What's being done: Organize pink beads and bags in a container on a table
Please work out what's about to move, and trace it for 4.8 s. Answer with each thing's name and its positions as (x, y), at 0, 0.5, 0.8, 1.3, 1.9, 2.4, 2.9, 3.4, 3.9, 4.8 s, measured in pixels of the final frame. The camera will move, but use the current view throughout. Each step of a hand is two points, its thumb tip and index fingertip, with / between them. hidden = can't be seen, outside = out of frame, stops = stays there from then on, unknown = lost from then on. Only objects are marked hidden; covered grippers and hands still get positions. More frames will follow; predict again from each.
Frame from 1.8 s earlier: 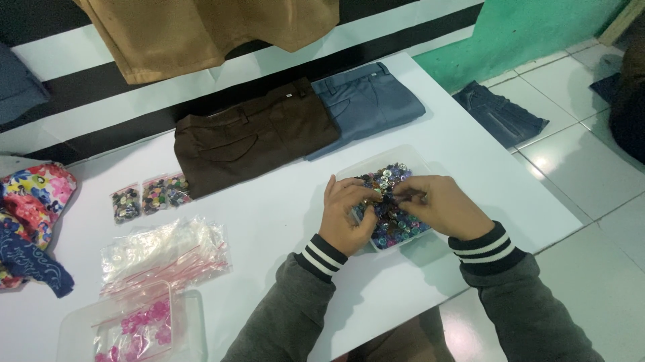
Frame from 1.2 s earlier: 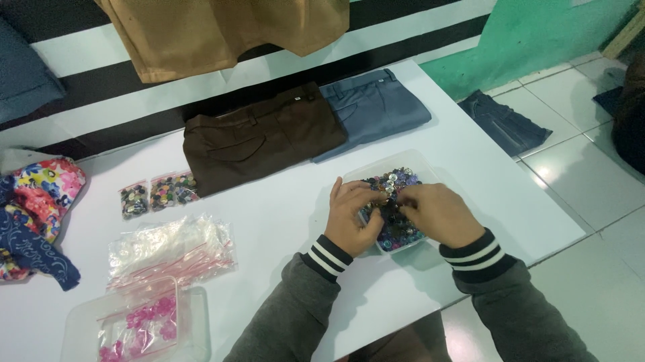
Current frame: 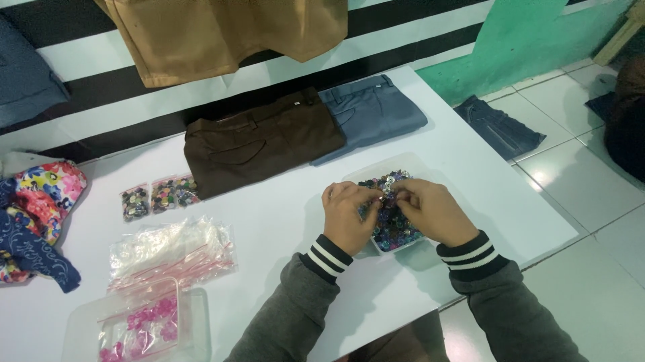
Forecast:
pink bead: (381, 198) (380, 198) (373, 203) (362, 212) (367, 207) (372, 203) (349, 203) (303, 211) (267, 218) (264, 218)
pink bead: hidden hidden hidden hidden hidden (385, 199) (365, 197) hidden hidden (272, 214)
left hand: (376, 204)/(381, 195) (377, 204)/(379, 195) (364, 206)/(368, 198) (366, 214)/(369, 207) (391, 219)/(390, 217) (369, 207)/(371, 200) (347, 206)/(349, 199) (268, 217)/(271, 210) (265, 223)/(267, 219) (263, 221)/(264, 217)
right hand: (401, 204)/(393, 188) (385, 204)/(379, 196) (372, 206)/(366, 197) (404, 205)/(399, 190) (418, 208)/(408, 200) (392, 206)/(384, 198) (368, 203)/(362, 194) (285, 208)/(281, 204) (272, 209)/(270, 210) (275, 217)/(271, 211)

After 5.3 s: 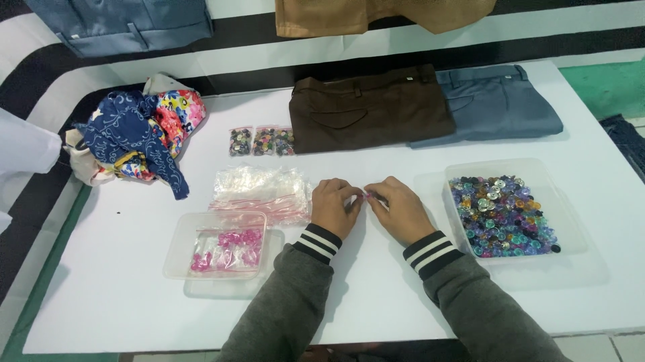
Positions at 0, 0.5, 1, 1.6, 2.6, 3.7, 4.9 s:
pink bead: (361, 196) (366, 193) (381, 202) stops
pink bead: (367, 196) (372, 194) (390, 201) stops
left hand: (357, 199)/(358, 194) (362, 199)/(361, 188) (471, 209)/(482, 197) (466, 208)/(466, 212) (482, 210)/(489, 202) (499, 209)/(506, 200) (501, 235)/(500, 235)
right hand: (370, 200)/(366, 191) (373, 205)/(369, 191) (530, 205)/(518, 194) (542, 218)/(529, 201) (524, 210)/(507, 187) (529, 206)/(524, 184) (531, 241)/(515, 236)

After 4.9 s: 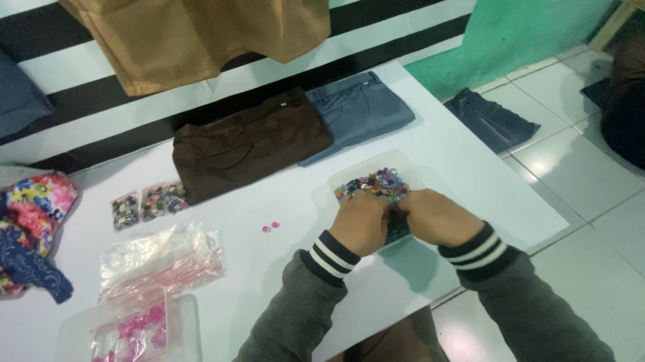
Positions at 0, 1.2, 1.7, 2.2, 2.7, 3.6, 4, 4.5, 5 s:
pink bead: hidden hidden hidden hidden (366, 191) (298, 216) (273, 225) stops
pink bead: hidden hidden hidden hidden (372, 190) (301, 215) (274, 225) stops
left hand: (381, 219)/(383, 219) (370, 211)/(372, 209) (364, 209)/(367, 206) (375, 200)/(379, 196) (367, 196)/(371, 188) (273, 233)/(275, 226) (272, 232)/(275, 224) (265, 226)/(265, 218) (266, 223)/(267, 217)
right hand: (409, 215)/(399, 214) (422, 202)/(413, 194) (394, 208)/(390, 208) (387, 197)/(379, 187) (375, 191)/(369, 181) (287, 228)/(285, 223) (281, 226)/(279, 219) (285, 214)/(283, 211) (279, 212)/(278, 211)

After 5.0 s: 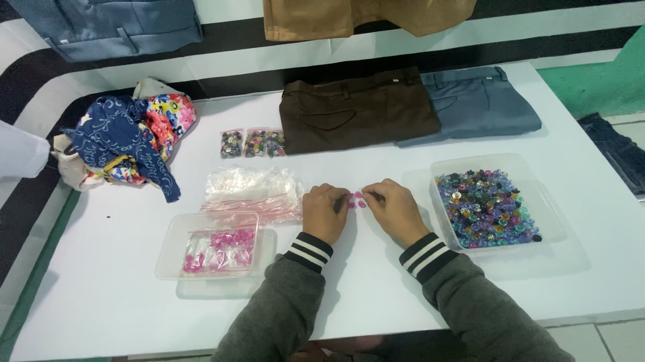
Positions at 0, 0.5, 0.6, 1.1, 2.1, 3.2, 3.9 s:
left hand: (344, 201)/(346, 195) (345, 200)/(348, 194) (345, 201)/(348, 194) (349, 202)/(350, 194) (477, 252)/(469, 245) (475, 257)/(475, 243) (448, 208)/(454, 203)
right hand: (364, 194)/(362, 193) (364, 194)/(358, 191) (365, 194)/(359, 191) (365, 198)/(364, 191) (497, 239)/(499, 256) (504, 245)/(481, 231) (484, 213)/(478, 207)

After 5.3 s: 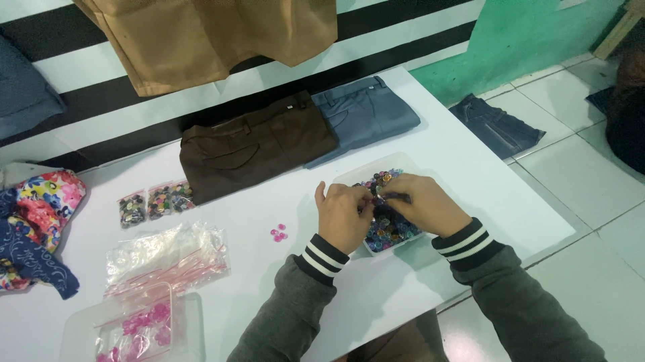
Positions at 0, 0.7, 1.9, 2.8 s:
pink bead: (281, 227) (281, 227) (281, 227) (273, 213)
pink bead: (369, 200) hidden (278, 231) (279, 232)
left hand: (368, 207)/(370, 199) (347, 200)/(349, 192) (279, 235)/(275, 233) (268, 228)/(269, 223)
right hand: (387, 199)/(378, 190) (353, 195)/(343, 187) (284, 230)/(282, 226) (281, 210)/(278, 210)

